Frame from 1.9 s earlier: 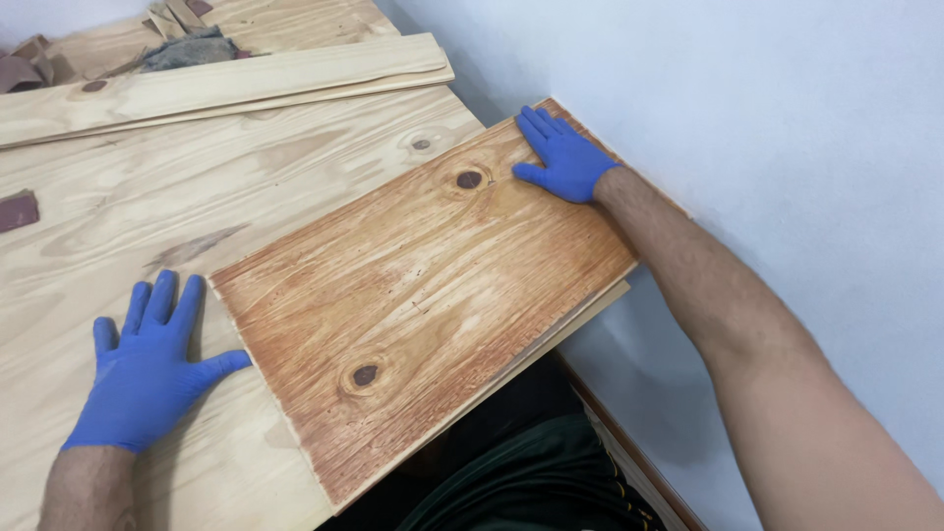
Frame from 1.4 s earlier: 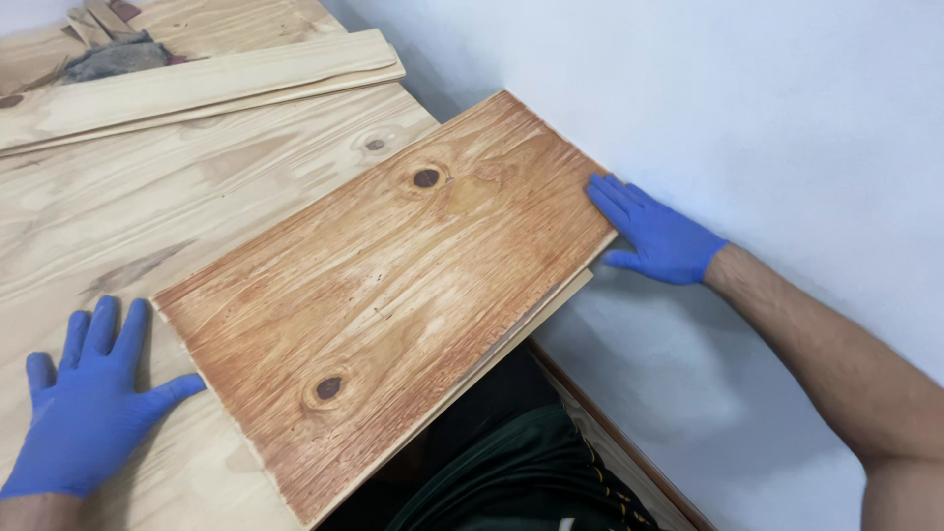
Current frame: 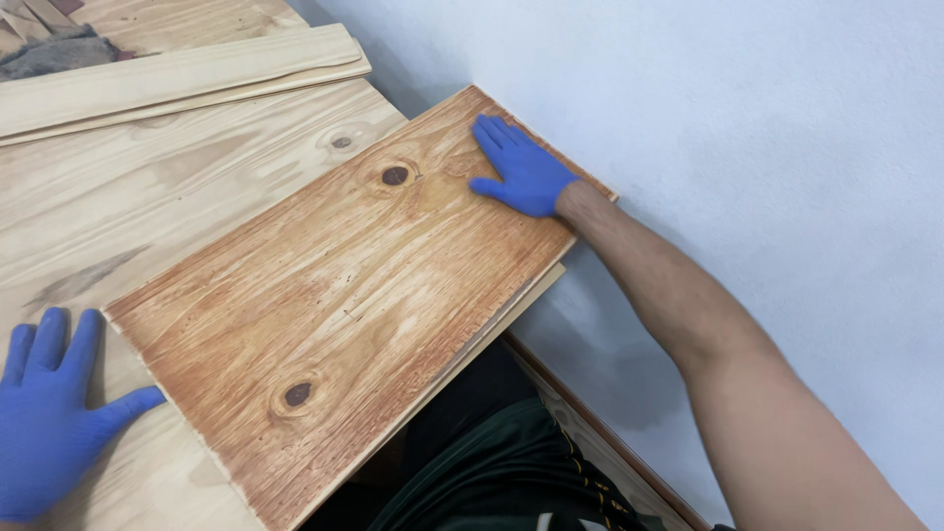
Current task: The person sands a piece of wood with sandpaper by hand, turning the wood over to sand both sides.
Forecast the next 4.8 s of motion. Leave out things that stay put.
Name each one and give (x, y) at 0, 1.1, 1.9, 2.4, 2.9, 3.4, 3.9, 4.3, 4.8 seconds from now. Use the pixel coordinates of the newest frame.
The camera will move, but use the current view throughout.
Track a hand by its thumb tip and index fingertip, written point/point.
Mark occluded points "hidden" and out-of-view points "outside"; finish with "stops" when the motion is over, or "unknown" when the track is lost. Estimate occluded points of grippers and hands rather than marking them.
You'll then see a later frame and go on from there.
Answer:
left hand: (160, 394)/(96, 319) (177, 388)/(111, 324) (182, 386)/(109, 312) (182, 383)/(107, 310) (183, 382)/(109, 311) (184, 382)/(107, 310) (187, 374)/(106, 309) (188, 370)/(105, 305) (186, 366)/(101, 304)
right hand: (468, 184)/(473, 125) (431, 160)/(441, 105) (478, 219)/(472, 158) (407, 377)/(355, 284) (347, 341)/(313, 251) (369, 169)/(386, 113) (328, 345)/(286, 265) (304, 423)/(261, 313) (122, 361)/(126, 263)

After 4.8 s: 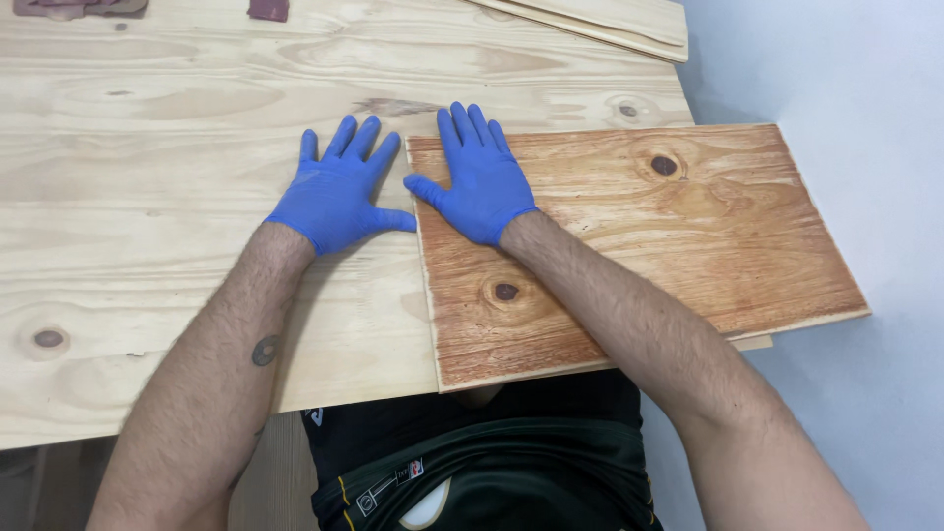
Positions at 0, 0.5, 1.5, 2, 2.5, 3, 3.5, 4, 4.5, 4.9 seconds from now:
left hand: (429, 221)/(398, 139) (432, 227)/(400, 135) (399, 232)/(388, 141) (392, 238)/(383, 164) (380, 232)/(384, 153) (379, 235)/(380, 158) (385, 239)/(381, 167) (369, 231)/(369, 153) (367, 232)/(369, 152) (367, 231)/(362, 163)
right hand: (404, 190)/(439, 119) (388, 231)/(416, 151) (600, 320)/(662, 249) (699, 252)/(758, 216) (658, 307)/(701, 241) (625, 355)/(648, 258) (705, 174)/(738, 129) (757, 313)/(793, 254) (651, 150)/(697, 107) (742, 314)/(774, 255)

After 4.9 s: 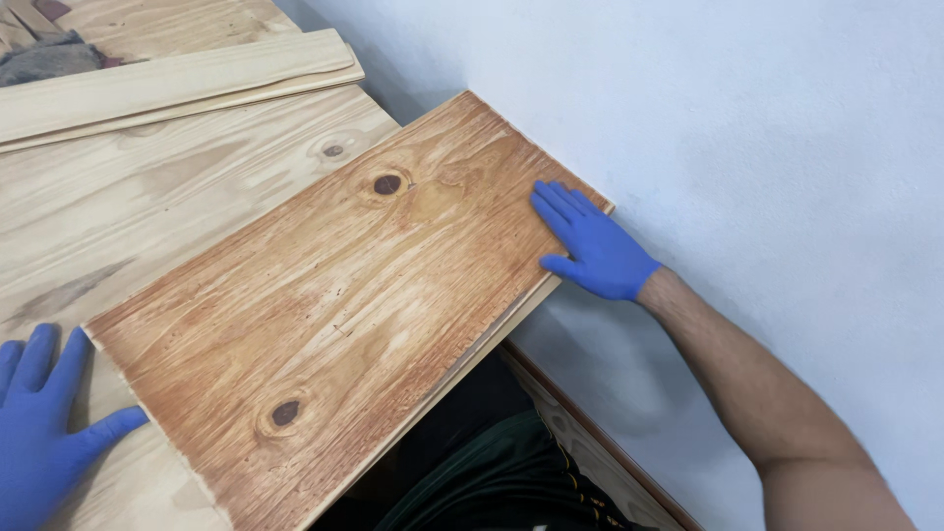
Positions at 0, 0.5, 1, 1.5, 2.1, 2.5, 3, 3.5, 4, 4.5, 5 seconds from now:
left hand: (146, 410)/(92, 346) (161, 412)/(108, 337) (162, 410)/(110, 339) (171, 408)/(117, 334) (157, 413)/(97, 341) (172, 410)/(109, 339) (174, 405)/(115, 335) (169, 406)/(110, 332) stops
right hand: (532, 259)/(529, 193) (434, 157)/(441, 105) (559, 260)/(555, 190) (438, 157)/(447, 102) (565, 306)/(571, 221) (407, 179)/(420, 121) (375, 267)/(344, 203) (436, 400)/(408, 288) (467, 319)/(483, 229) (450, 264)/(477, 199) (400, 321)/(414, 235)

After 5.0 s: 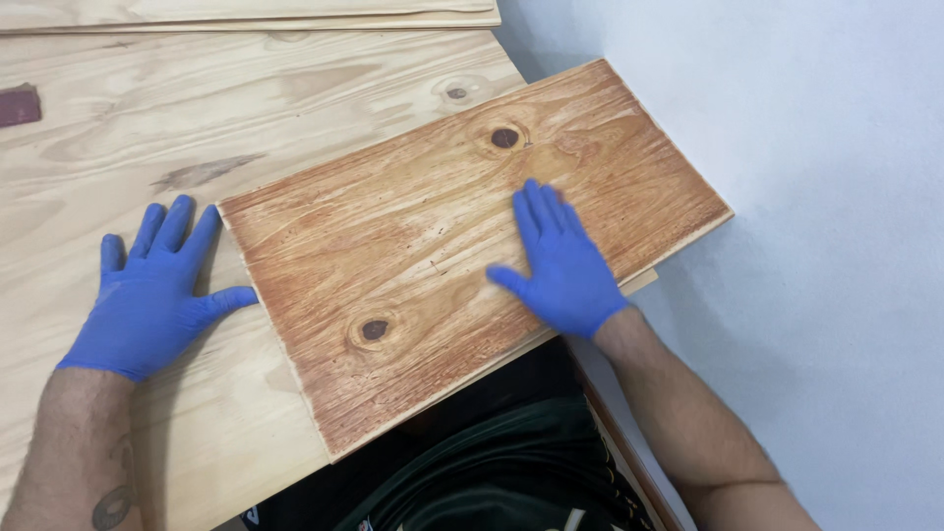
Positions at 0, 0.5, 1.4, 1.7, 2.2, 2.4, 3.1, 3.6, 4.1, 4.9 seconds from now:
maroon sandpaper piece: hidden (453, 303) (428, 225) (405, 241) (369, 267) (371, 272) (379, 298) (384, 317) (670, 274) hidden
left hand: (257, 293)/(217, 214) (257, 289)/(219, 209) (262, 285)/(214, 206) (262, 285)/(215, 205) (270, 278)/(217, 202) (272, 279)/(218, 202) (264, 282)/(212, 202) (259, 287)/(217, 204) (419, 422)/(395, 311) (282, 472)/(320, 367)
right hand: (483, 273)/(514, 194) (414, 437)/(417, 305) (366, 328)/(387, 218) (410, 294)/(402, 193) (372, 390)/(340, 272) (377, 262)/(369, 174) (286, 211)/(307, 134) (394, 463)/(357, 341) (676, 280)/(647, 219) (685, 249)/(640, 219)

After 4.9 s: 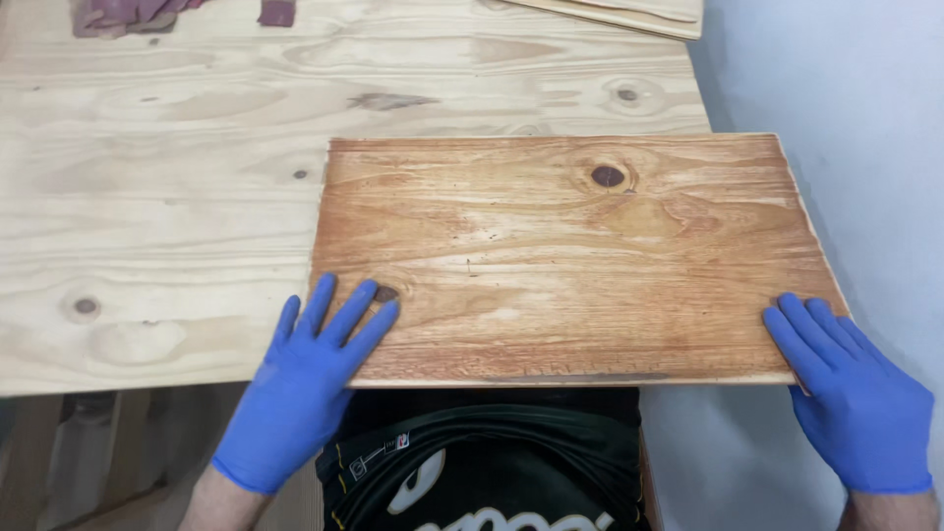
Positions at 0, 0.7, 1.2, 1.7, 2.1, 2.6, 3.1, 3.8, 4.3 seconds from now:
stained wooden board with dark knots: (568, 248) (459, 215) (471, 95) (481, 131) (495, 183) (496, 184) (500, 184) (482, 183) (470, 171)
maroon sandpaper piece: hidden hidden (804, 136) (794, 144) (743, 167) (729, 174) (735, 180) (646, 205) (701, 229)
left hand: (328, 378)/(392, 307) (86, 210)/(21, 130) (149, 46)/(152, 90) (233, 73)/(214, 127) (298, 140)/(285, 170) (281, 122)/(271, 105) (353, 151)/(349, 114) (575, 317)/(610, 232) (693, 271)/(729, 209)

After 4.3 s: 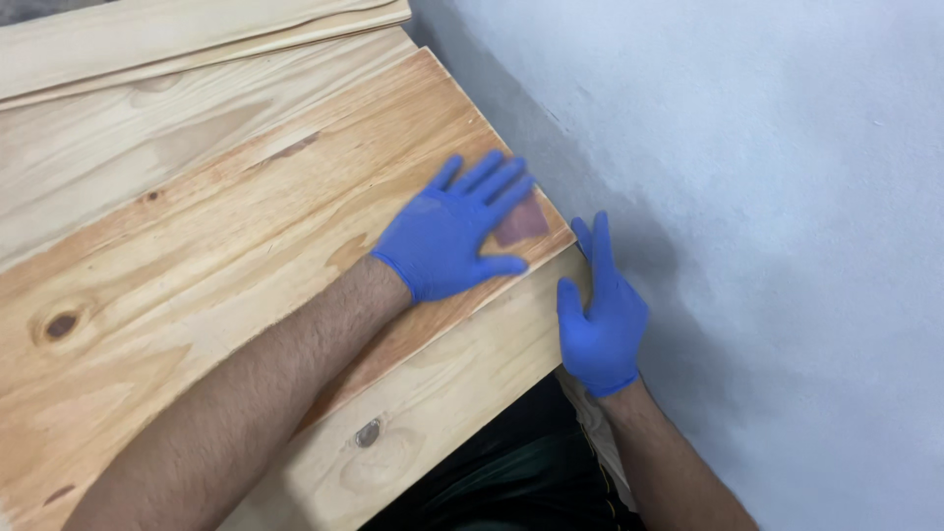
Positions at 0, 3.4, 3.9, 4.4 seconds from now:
maroon sandpaper piece: (516, 214) (367, 88) (384, 156) (390, 180)
left hand: (530, 268)/(529, 180) (433, 159)/(416, 90) (417, 246)/(419, 167) (403, 260)/(421, 200)

